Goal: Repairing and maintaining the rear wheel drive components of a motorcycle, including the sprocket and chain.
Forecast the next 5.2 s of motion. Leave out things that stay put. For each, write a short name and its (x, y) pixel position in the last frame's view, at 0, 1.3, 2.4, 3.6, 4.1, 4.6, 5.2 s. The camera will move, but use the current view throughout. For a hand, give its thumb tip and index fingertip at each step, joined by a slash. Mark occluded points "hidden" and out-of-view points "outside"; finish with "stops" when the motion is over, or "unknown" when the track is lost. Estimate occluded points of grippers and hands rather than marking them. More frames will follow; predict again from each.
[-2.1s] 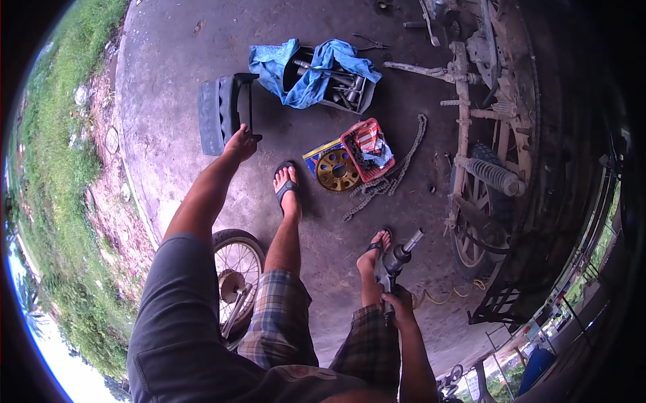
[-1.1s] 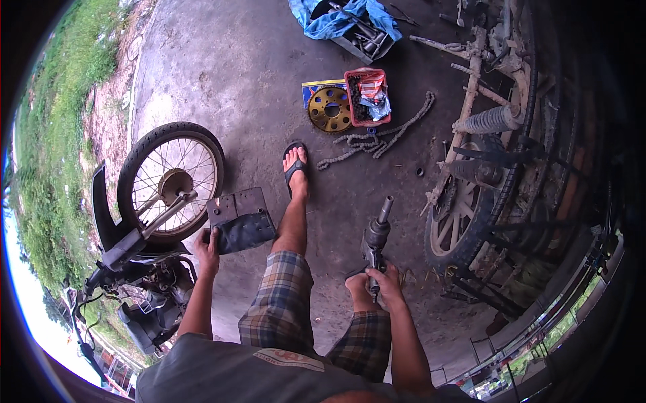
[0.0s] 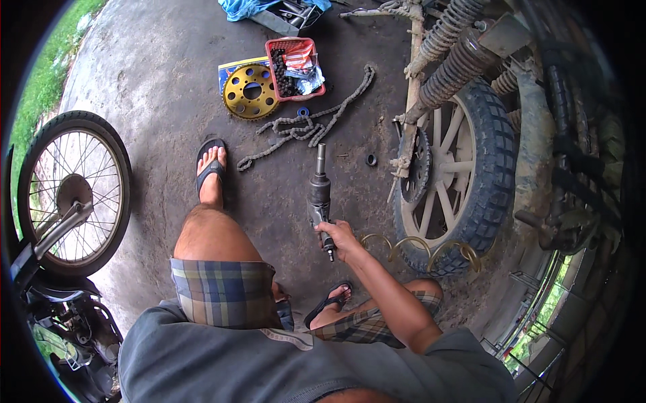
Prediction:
pneumatic impact wrench: (320, 196) (336, 169) (337, 173) (336, 170) (336, 174) stops
red plastic parts basket: (296, 69) (296, 69) (189, 67) (184, 73) stops
dark toolbox of sockets: (288, 14) (288, 14) (288, 14) (300, 40) (307, 89) (311, 97) (311, 97)
blue cloth: (252, 7) (252, 7) (252, 7) (252, 7) (252, 7) (293, 50) (205, 22)
left hand: (252, 197)/(247, 187) (236, 104)/(228, 111) (202, 79)/(198, 86) (304, 87)/(311, 71) (279, 128)/(288, 121) (329, 53)/(336, 55) (208, 16)/(175, 15)
right hand: (317, 226)/(320, 227) (315, 186)/(324, 190) stops

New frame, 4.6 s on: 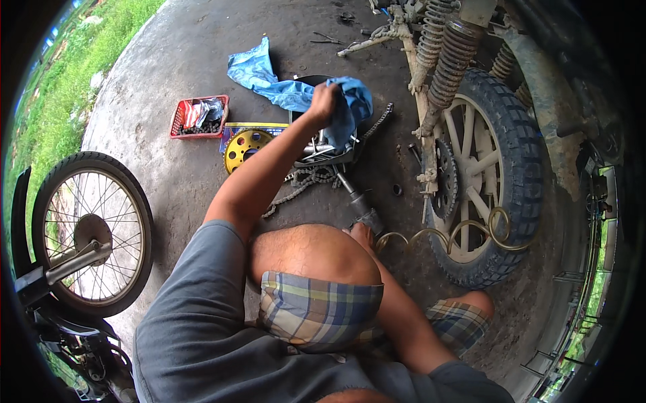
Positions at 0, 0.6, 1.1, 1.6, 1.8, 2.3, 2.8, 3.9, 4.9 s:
blue cloth: (301, 94) (214, 74) (224, 80) stops
left hand: (335, 87)/(342, 88) (217, 63)/(186, 64) (324, 156)/(332, 143) (312, 135)/(312, 128) (311, 135)/(315, 128) (320, 144)/(321, 144) (319, 150)/(323, 145) (345, 148)/(334, 134) (373, 230)/(376, 219)

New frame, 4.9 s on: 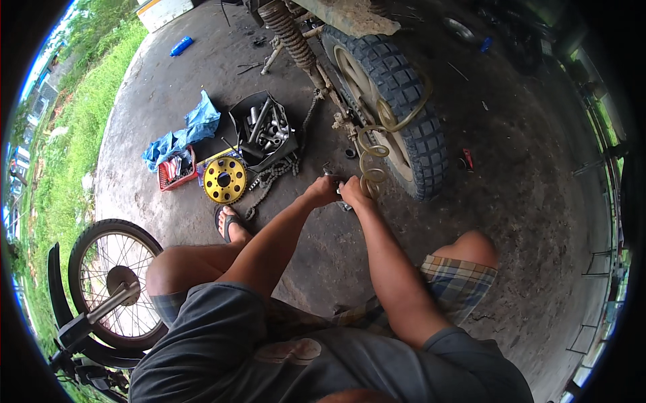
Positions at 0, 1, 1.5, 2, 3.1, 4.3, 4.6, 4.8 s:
pneumatic impact wrench: (338, 185) (350, 191) (355, 198) (393, 223) (389, 221) (371, 225) stops
coiled yellow air hose: (382, 141) (500, 94) (426, 110) (417, 109) (412, 107) (413, 97) (405, 70) (420, 212)
left hand: (341, 195)/(340, 184) (357, 199)/(350, 184) (361, 206)/(358, 194) (390, 230)/(390, 217) (392, 231)/(392, 218) (346, 217)/(342, 214) (340, 218)/(339, 215) (341, 225)/(342, 220)
right hand: (340, 185)/(350, 186) (581, 157)/(589, 147) (427, 233)/(426, 218) (406, 235)/(410, 231) (393, 228)/(401, 225) (389, 230)/(398, 240) stops

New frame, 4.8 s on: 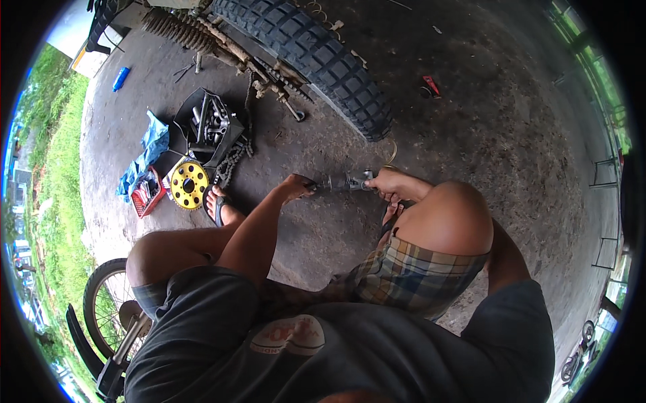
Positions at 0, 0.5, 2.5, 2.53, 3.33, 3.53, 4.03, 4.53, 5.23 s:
pneumatic impact wrench: (343, 182) (343, 182) outside outside (389, 4) (389, 6) (387, 6) (390, 5) (411, 29)
coiled yellow air hose: (390, 153) (391, 152) outside outside outside outside outside outside outside
left hand: (314, 192)/(315, 186) (317, 186)/(316, 185) (400, 20)/(393, 9) (390, 23)/(385, 11) (336, 41)/(331, 27) (336, 43)/(331, 31) (337, 40)/(333, 31) (341, 40)/(336, 31) (341, 48)/(350, 36)
right hand: (365, 184)/(377, 191) (365, 186)/(376, 194) (449, 15)/(460, 14) (439, 17)/(449, 15) (381, 23)/(392, 15) (382, 25)/(390, 15) (382, 22)/(391, 15) (384, 25)/(393, 18) (404, 44)/(408, 42)

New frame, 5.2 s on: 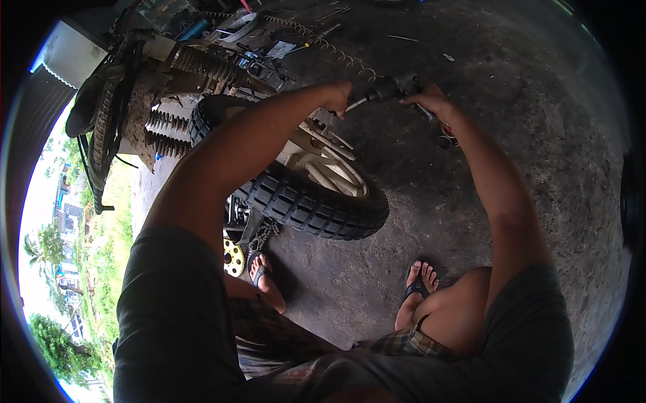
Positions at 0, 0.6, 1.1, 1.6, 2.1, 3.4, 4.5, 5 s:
pneumatic impact wrench: (394, 89) (419, 165) (428, 172) (424, 182) stops
coiled yellow air hose: (338, 52) (368, 82) (377, 86) (395, 144) stops
metal chain adjuster with bolt: hidden hidden (348, 140) (354, 132) (338, 133) (376, 79) (303, 84) (308, 94)
left hand: (338, 121)/(347, 103) (340, 147)/(352, 144) (337, 139)/(350, 139) (347, 105)/(354, 97) (289, 122)/(288, 108) (294, 114)/(296, 92) (288, 82)/(288, 69) (289, 84)/(293, 69)
right hand: (402, 100)/(409, 94) (426, 173)/(435, 166) (440, 197)/(451, 191) (346, 117)/(349, 126) (333, 131)/(345, 136) (390, 81)/(390, 76) (315, 92)/(324, 83) (308, 116)/(313, 104)

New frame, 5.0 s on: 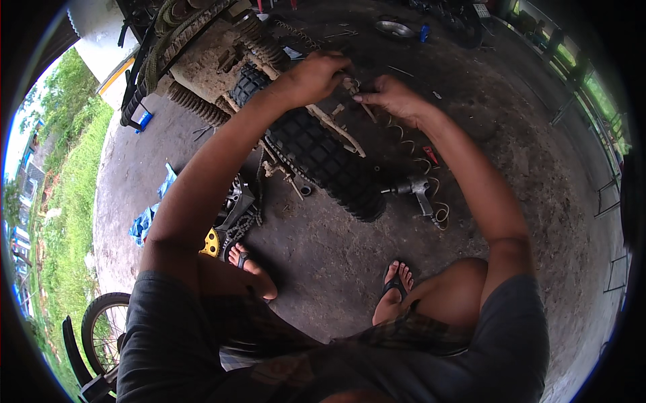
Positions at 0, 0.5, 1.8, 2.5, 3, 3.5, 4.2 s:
right hand: (352, 107)/(351, 101) (349, 104)/(349, 101) (353, 107)/(355, 108) (361, 92)/(366, 79) (351, 95)/(354, 86) (365, 93)/(370, 79) (363, 87)/(369, 71)

